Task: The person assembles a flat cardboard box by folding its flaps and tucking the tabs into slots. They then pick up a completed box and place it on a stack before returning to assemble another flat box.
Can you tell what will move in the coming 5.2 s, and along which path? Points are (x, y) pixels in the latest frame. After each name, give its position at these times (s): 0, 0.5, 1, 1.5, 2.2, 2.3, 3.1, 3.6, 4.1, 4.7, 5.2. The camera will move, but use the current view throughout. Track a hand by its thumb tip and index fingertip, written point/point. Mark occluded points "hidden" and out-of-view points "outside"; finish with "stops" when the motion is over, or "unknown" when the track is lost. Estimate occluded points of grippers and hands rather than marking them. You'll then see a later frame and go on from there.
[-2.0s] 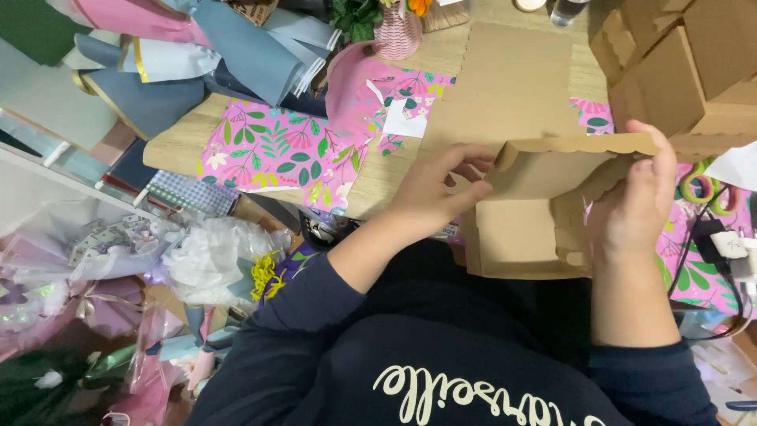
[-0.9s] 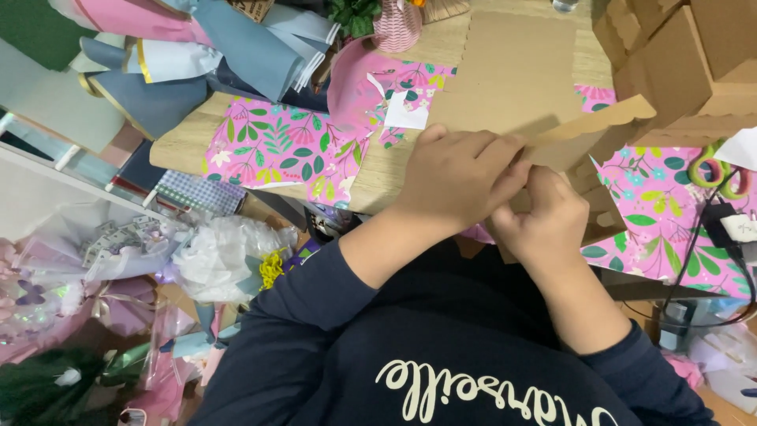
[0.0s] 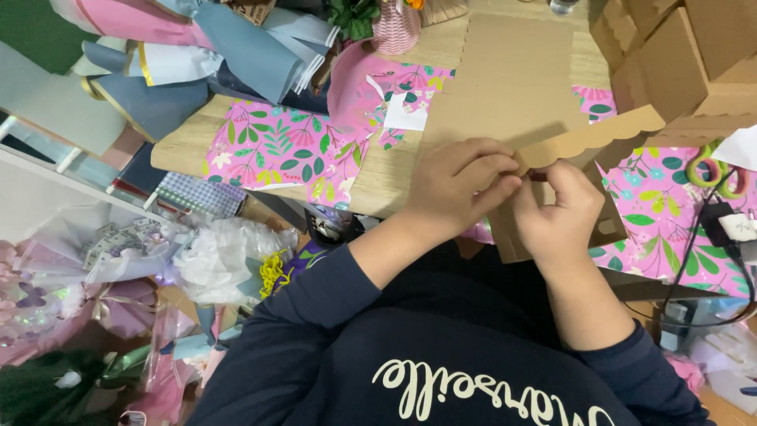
folded brown cardboard box: (565, 189) (554, 178) (554, 178) (551, 178) (555, 175) (558, 177) (544, 164) (543, 163) (536, 165) (537, 160) (529, 103)
left hand: (519, 175)/(517, 164) (516, 179)/(518, 161) (510, 179)/(511, 177) (510, 178)/(513, 180) (515, 188)/(516, 180) (521, 188)/(520, 181) (519, 185)/(515, 182) (517, 195)/(520, 201) (515, 191)/(508, 200) (501, 214)/(479, 172) (449, 169)/(438, 122)
right hand: (523, 172)/(525, 177) (525, 174)/(520, 180) (530, 175)/(544, 190) (562, 172)/(557, 187) (548, 177)/(549, 188) (545, 181)/(543, 188) (530, 199)/(529, 204) (546, 205)/(539, 208) (526, 195)/(529, 187) (503, 203)/(500, 193) (459, 149)/(463, 152)

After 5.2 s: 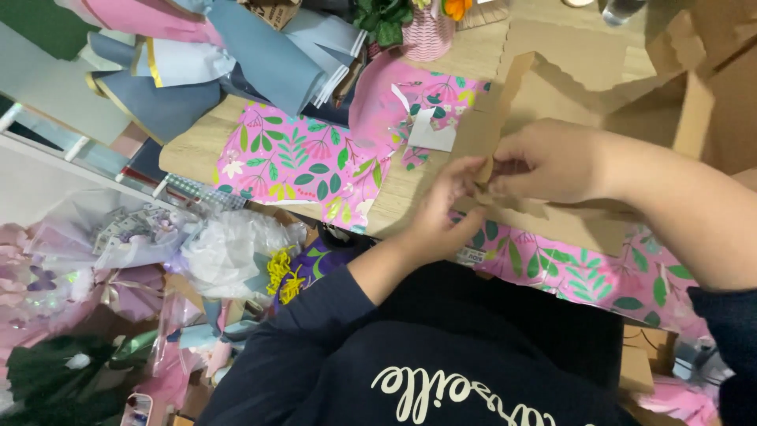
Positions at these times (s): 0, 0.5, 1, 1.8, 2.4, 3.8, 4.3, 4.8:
folded brown cardboard box: (585, 142) (555, 132) (568, 136) (565, 147) (565, 141) (569, 141) (575, 146) (575, 142)
left hand: (484, 206)/(477, 154) (491, 217)/(489, 192) (491, 206)/(478, 188) (484, 203)/(473, 192) (491, 202)/(479, 192) (486, 197)/(477, 196) (491, 200)/(481, 197) (491, 194)/(483, 194)
right hand: (497, 184)/(500, 184) (486, 198)/(490, 205) (489, 185)/(485, 190) (494, 207)/(495, 191) (498, 203)/(495, 196) (502, 205)/(502, 198) (505, 203)/(509, 191) (503, 198)/(504, 196)

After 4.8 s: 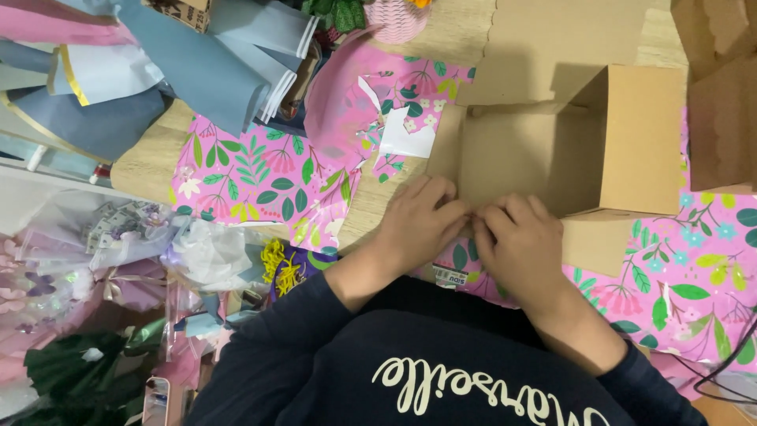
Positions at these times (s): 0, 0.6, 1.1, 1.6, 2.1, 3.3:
folded brown cardboard box: (562, 151) (535, 168) (540, 207) (519, 193) (515, 199) (569, 210)
left hand: (466, 212)/(457, 212) (432, 226)/(408, 141) (475, 241)/(449, 226) (478, 203)/(450, 199) (473, 204)/(460, 133) (537, 205)/(560, 114)
right hand: (480, 215)/(481, 213) (530, 271)/(528, 270) (665, 302)/(628, 239) (584, 187)/(585, 191) (575, 188)/(576, 180) (590, 310)/(711, 221)

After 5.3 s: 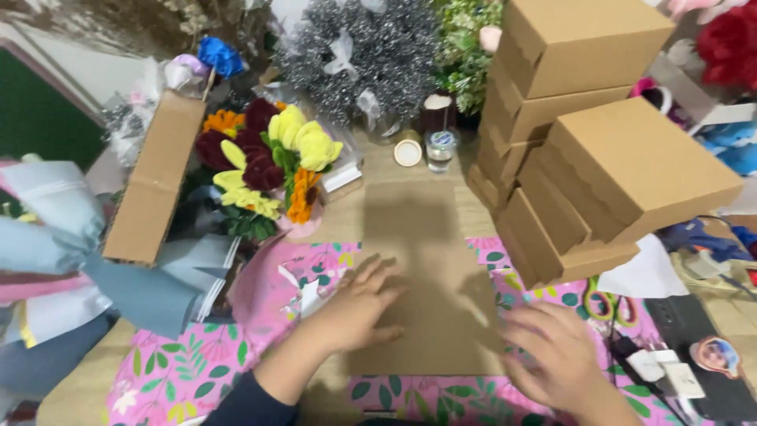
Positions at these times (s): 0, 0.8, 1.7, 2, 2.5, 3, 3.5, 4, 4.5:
flat cardboard box blank: (420, 290) (412, 289) (413, 278) (410, 276) (408, 277) (407, 274) (411, 273) (413, 269) (414, 268)
left hand: (401, 333)/(406, 287) (407, 370)/(396, 288) (389, 385)/(407, 291) (392, 366)/(409, 312) (387, 356)/(400, 319) (377, 350)/(391, 315) (375, 315)/(379, 291) (382, 301)/(390, 276) (430, 358)/(417, 291)
right hand: (514, 363)/(513, 335) (421, 389)/(401, 299) (443, 391)/(409, 298) (437, 377)/(409, 310) (465, 360)/(436, 322) (463, 334)/(438, 311) (463, 311)/(451, 291) (452, 301)/(442, 268) (416, 334)/(418, 282)

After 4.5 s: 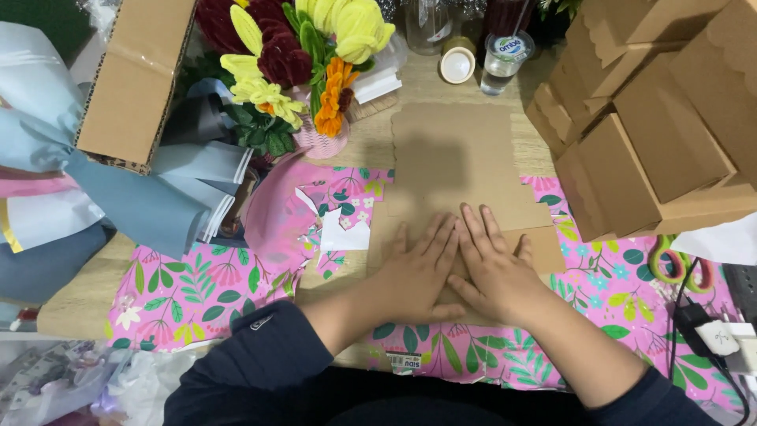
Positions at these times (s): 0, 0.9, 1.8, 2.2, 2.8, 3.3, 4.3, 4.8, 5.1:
flat cardboard box blank: (459, 207) (461, 215) (449, 225) (449, 228) (454, 236) (453, 246) (449, 247) (408, 301) (399, 301)
left hand: (468, 308)/(457, 234) (448, 342)/(468, 270) (422, 266)/(423, 239) (437, 265)/(438, 227) (428, 256)/(441, 225) (431, 266)/(440, 227) (400, 279)/(395, 273) (292, 359)/(297, 349) (326, 412)/(318, 361)
right hand: (450, 280)/(457, 225) (462, 281)/(461, 222) (395, 330)/(419, 267) (407, 350)/(414, 281) (416, 381)/(418, 289) (470, 403)/(471, 317) (513, 366)/(523, 313) (442, 392)/(448, 383) (389, 410)/(388, 394)

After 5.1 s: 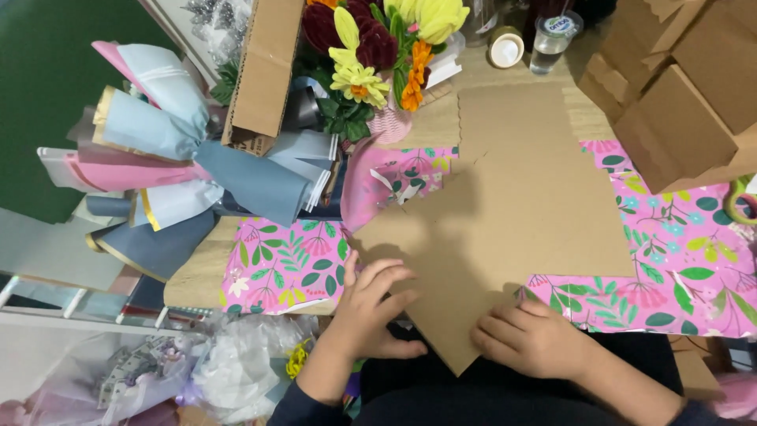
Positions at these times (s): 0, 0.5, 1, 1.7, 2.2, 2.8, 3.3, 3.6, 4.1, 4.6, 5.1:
flat cardboard box blank: (485, 243) (485, 243) (479, 219) (491, 216) (492, 243) (528, 251) (543, 211) (538, 206) (532, 205) (529, 201) (529, 200)
left hand: (429, 341)/(418, 296) (416, 308)/(404, 292) (394, 273)/(359, 223) (433, 280)/(427, 241) (392, 262)/(393, 220) (441, 294)/(408, 272) (450, 313)/(450, 245) (455, 254)/(446, 250) (461, 238)/(436, 205) (509, 268)/(480, 228) (511, 279)/(514, 226)
right hand: (484, 342)/(480, 330) (483, 344)/(482, 313) (516, 301)/(513, 259) (517, 303)/(514, 260) (546, 300)/(556, 285) (585, 325)/(560, 303) (616, 288)/(611, 288) (615, 274)/(628, 265) (595, 260)/(637, 221) (548, 274)/(555, 232) (500, 322)/(505, 255)

